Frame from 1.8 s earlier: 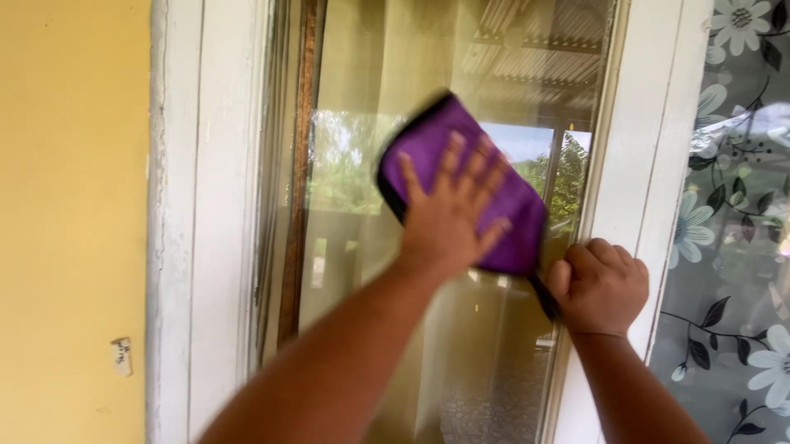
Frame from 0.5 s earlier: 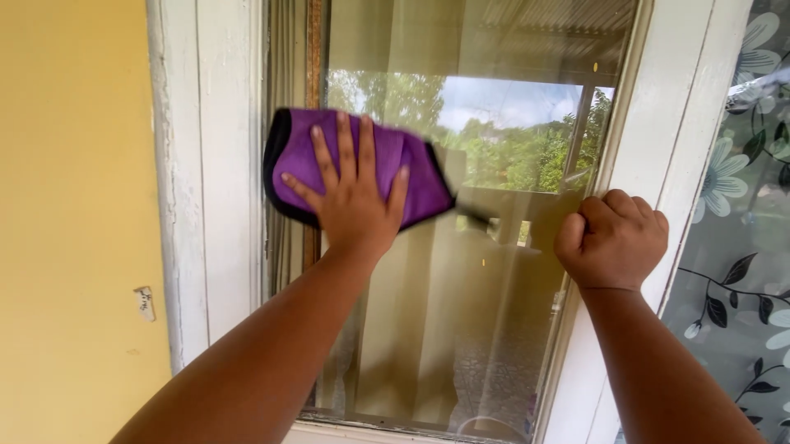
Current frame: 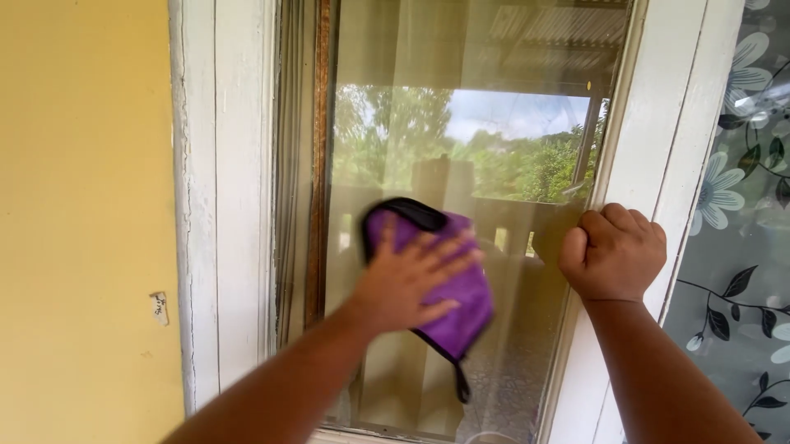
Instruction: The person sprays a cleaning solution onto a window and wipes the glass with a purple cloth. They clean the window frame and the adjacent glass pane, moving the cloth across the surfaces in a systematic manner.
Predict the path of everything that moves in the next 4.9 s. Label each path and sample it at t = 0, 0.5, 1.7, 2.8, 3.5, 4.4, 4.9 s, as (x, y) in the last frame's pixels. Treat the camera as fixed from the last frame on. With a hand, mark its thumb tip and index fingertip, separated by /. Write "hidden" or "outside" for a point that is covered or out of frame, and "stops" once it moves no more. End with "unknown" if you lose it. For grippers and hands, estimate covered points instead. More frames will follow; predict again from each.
purple cloth with black trim: (430, 274) (481, 208) (408, 253) (424, 241) (351, 176) (341, 150) (515, 199)
left hand: (457, 306)/(473, 250) (527, 240)/(520, 177) (441, 281)/(449, 222) (463, 258)/(460, 199) (404, 184)/(370, 130) (385, 157)/(359, 106) (550, 231)/(575, 179)

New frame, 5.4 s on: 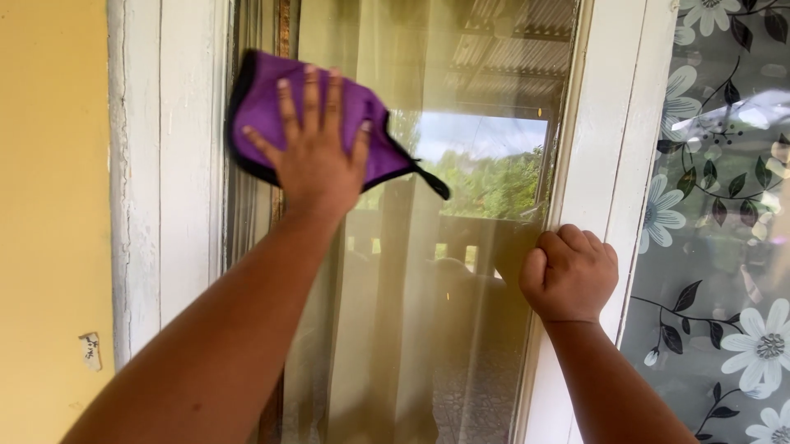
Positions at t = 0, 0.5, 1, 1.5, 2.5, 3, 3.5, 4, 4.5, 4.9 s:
purple cloth with black trim: (314, 121) (480, 199) (332, 95) (483, 185) (433, 191) (534, 148) (458, 85) (538, 68) (427, 163) (475, 75)
left hand: (369, 122)/(332, 70) (518, 231)/(540, 176) (385, 107)/(364, 52) (517, 216)/(534, 161) (436, 145)/(425, 142) (359, 154)/(362, 121) (321, 170)/(313, 115) (314, 167)/(302, 119) (318, 177)/(295, 115) (323, 173)/(297, 111)
right hand: (547, 252)/(539, 251) (537, 253)/(540, 252) (540, 254)/(538, 255) (535, 256)/(536, 254) (432, 227)/(441, 167) (482, 152)/(496, 126) (414, 117)/(414, 65) (490, 80)/(512, 27) (395, 189)/(403, 126) (415, 102)/(478, 25)

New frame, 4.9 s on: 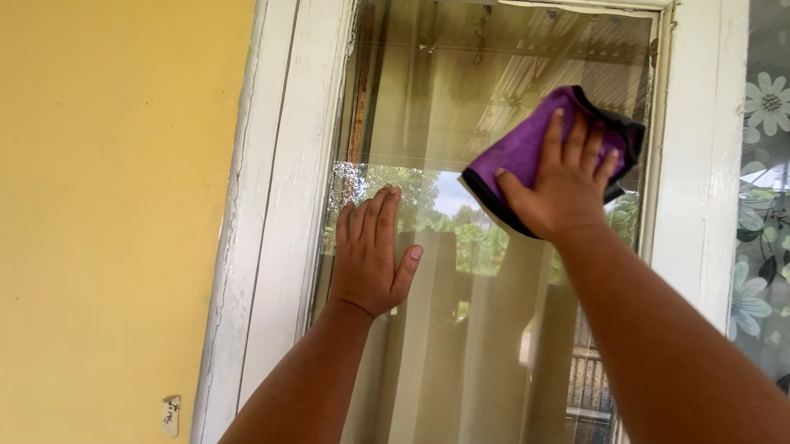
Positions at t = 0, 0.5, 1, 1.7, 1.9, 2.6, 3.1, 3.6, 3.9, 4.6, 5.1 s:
purple cloth with black trim: (555, 160) (548, 240) (498, 180) (504, 139) (479, 205) (462, 174) (564, 173) (553, 245) (513, 203) (529, 210) (581, 237)
left hand: (419, 246)/(398, 189) (419, 249)/(397, 189) (423, 250)/(396, 187) (428, 254)/(397, 188) (426, 256)/(399, 190) (418, 251)/(386, 185) (418, 250)/(399, 192) (407, 239)/(400, 194) (409, 240)/(401, 196) (400, 240)/(396, 245) (399, 247)/(396, 247)
right hand: (497, 182)/(557, 118) (499, 270)/(531, 194) (446, 202)/(487, 141) (450, 151)/(494, 97) (440, 233)/(453, 163) (414, 204)/(434, 139) (501, 182)/(549, 138) (499, 273)/(525, 206) (463, 213)/(506, 162) (474, 205)/(528, 168) (526, 239)/(561, 191)

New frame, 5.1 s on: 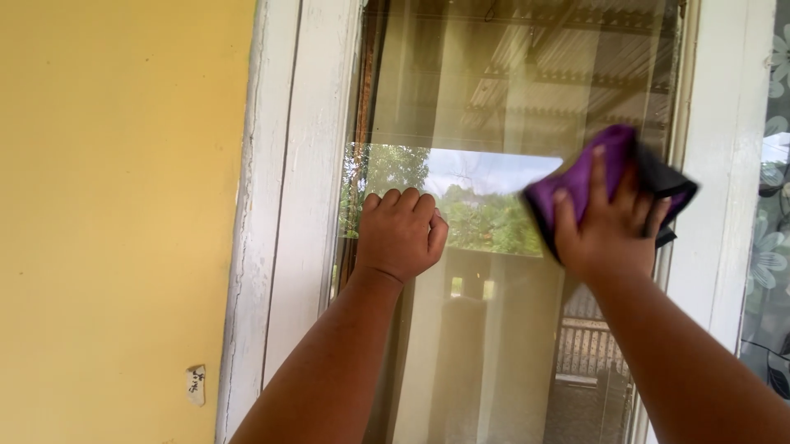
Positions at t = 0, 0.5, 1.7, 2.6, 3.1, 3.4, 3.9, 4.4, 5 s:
purple cloth with black trim: (609, 197) (542, 273) (521, 241) (538, 267) (585, 325) (568, 311) (505, 375) (427, 339) (562, 321)
left hand: (426, 213)/(423, 213) (432, 209)/(422, 217) (432, 209)/(422, 216) (427, 211)/(417, 218) (376, 311)/(370, 288) (365, 328)/(355, 304) (354, 341)/(346, 316) (353, 338)/(351, 334) (355, 341)/(352, 331)
right hand: (552, 202)/(588, 153) (498, 304)/(512, 236) (474, 260)/(513, 205) (482, 291)/(519, 230) (522, 339)/(564, 282) (500, 316)/(555, 267) (467, 404)/(475, 338) (377, 364)/(404, 306) (513, 296)/(583, 280)

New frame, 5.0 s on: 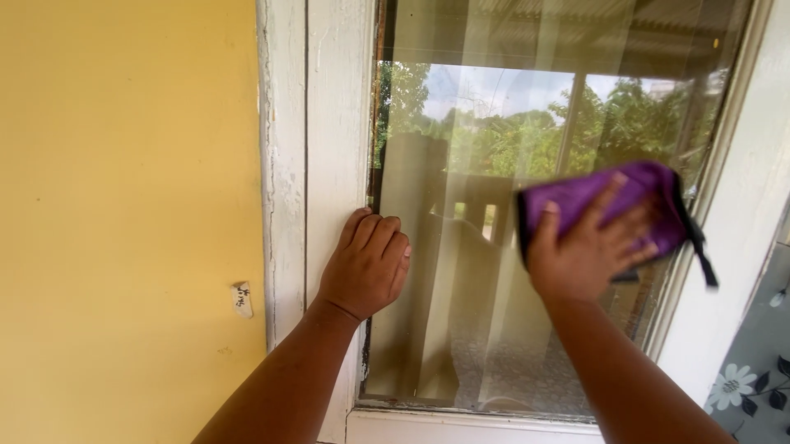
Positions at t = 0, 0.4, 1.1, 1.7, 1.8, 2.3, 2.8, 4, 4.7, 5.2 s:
purple cloth with black trim: (602, 222) (462, 264) (554, 251) (646, 218) (729, 200) (729, 229) (773, 86) outside (763, 137) (730, 257)
left hand: (406, 247)/(403, 238) (406, 248)/(393, 249) (410, 245)/(398, 245) (414, 245)/(402, 244) (412, 246)/(410, 239) (603, 242)/(593, 229) (735, 61)/(719, 49) (701, 77)/outside (777, 183)/outside (728, 303)/(768, 252)
right hand: (555, 201)/(628, 182) (424, 298)/(425, 243) (509, 271)/(537, 215) (659, 209)/(657, 199) (789, 211)/(728, 194) (712, 218)/(770, 193) (702, 91)/(754, 35) (717, 37)/outside (676, 176)/(718, 119) (657, 272)/(696, 217)

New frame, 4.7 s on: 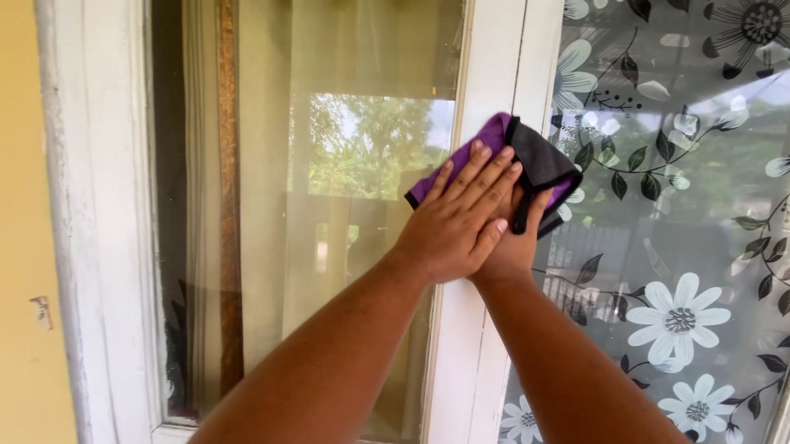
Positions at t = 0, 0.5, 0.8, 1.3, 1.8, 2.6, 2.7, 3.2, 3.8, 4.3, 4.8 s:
purple cloth with black trim: (499, 175) (483, 287) (488, 281) (497, 134) outside (508, 51) (508, 80) (498, 194) (507, 232) (498, 234) (527, 96)
left hand: (501, 218)/(513, 166) (479, 333)/(502, 283) (477, 316)/(503, 272) (493, 165)/(515, 117) (516, 1)/outside (506, 74)/(522, 26) (507, 103)/(521, 55) (494, 230)/(507, 181) (456, 242)/(465, 226) (463, 232)/(465, 230) (481, 90)/(479, 78)
right hand: (451, 210)/(467, 158) (438, 301)/(455, 249) (443, 294)/(462, 238) (445, 176)/(472, 116) (468, 51)/outside (457, 106)/(485, 31) (459, 128)/(483, 55) (468, 218)/(488, 176) (456, 243)/(477, 198) (459, 244)/(470, 199) (493, 95)/(501, 81)

